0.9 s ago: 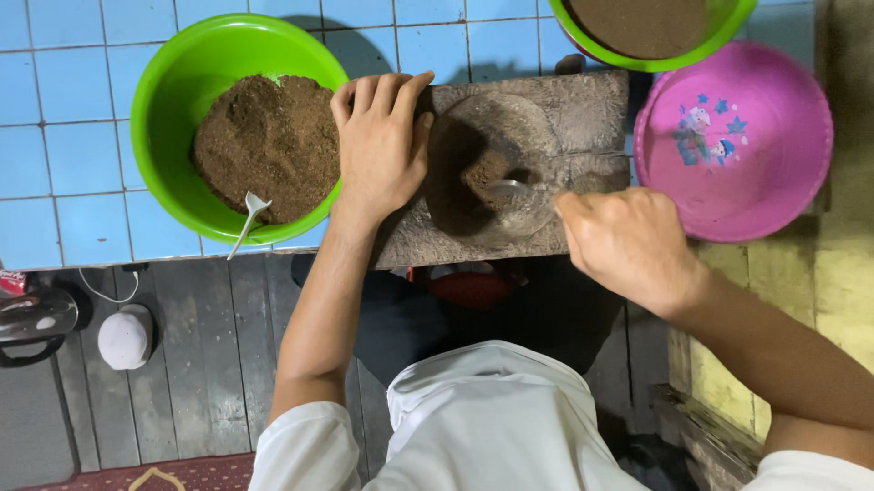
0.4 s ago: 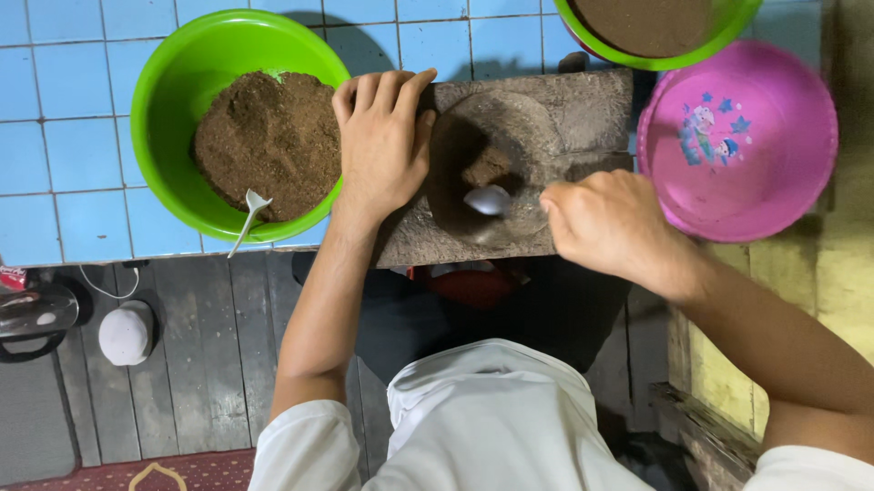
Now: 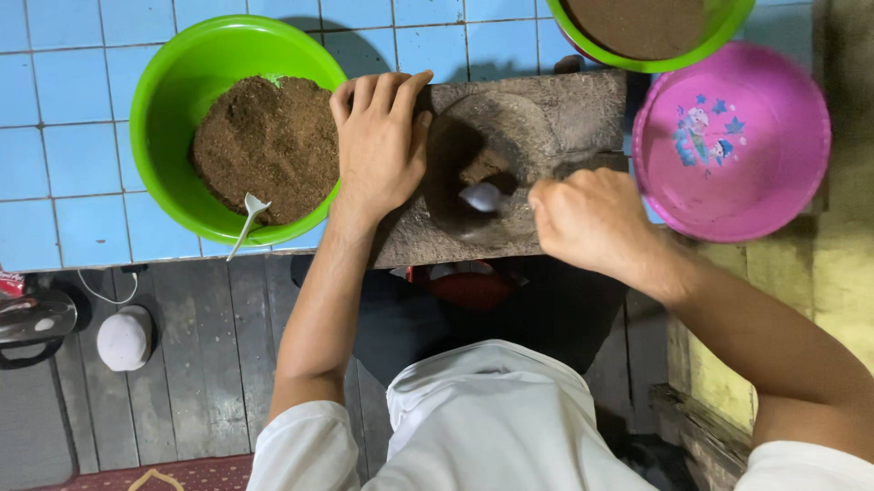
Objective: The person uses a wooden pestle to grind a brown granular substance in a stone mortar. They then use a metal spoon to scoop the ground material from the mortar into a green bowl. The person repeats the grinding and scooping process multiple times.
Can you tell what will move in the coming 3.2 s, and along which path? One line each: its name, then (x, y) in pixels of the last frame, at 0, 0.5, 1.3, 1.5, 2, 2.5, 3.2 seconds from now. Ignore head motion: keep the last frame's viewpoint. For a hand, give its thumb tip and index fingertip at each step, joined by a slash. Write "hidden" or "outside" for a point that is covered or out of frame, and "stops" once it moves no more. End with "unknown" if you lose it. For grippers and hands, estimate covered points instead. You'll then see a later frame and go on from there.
metal spoon: (505, 199) (514, 149) (530, 131) (520, 170) (513, 166) (515, 190) (514, 155)
right hand: (542, 197)/(549, 209) (548, 161)/(544, 160) (570, 159)/(564, 149) (550, 199)/(552, 189) (551, 186)/(545, 182) (545, 192)/(564, 208) (559, 169)/(547, 170)

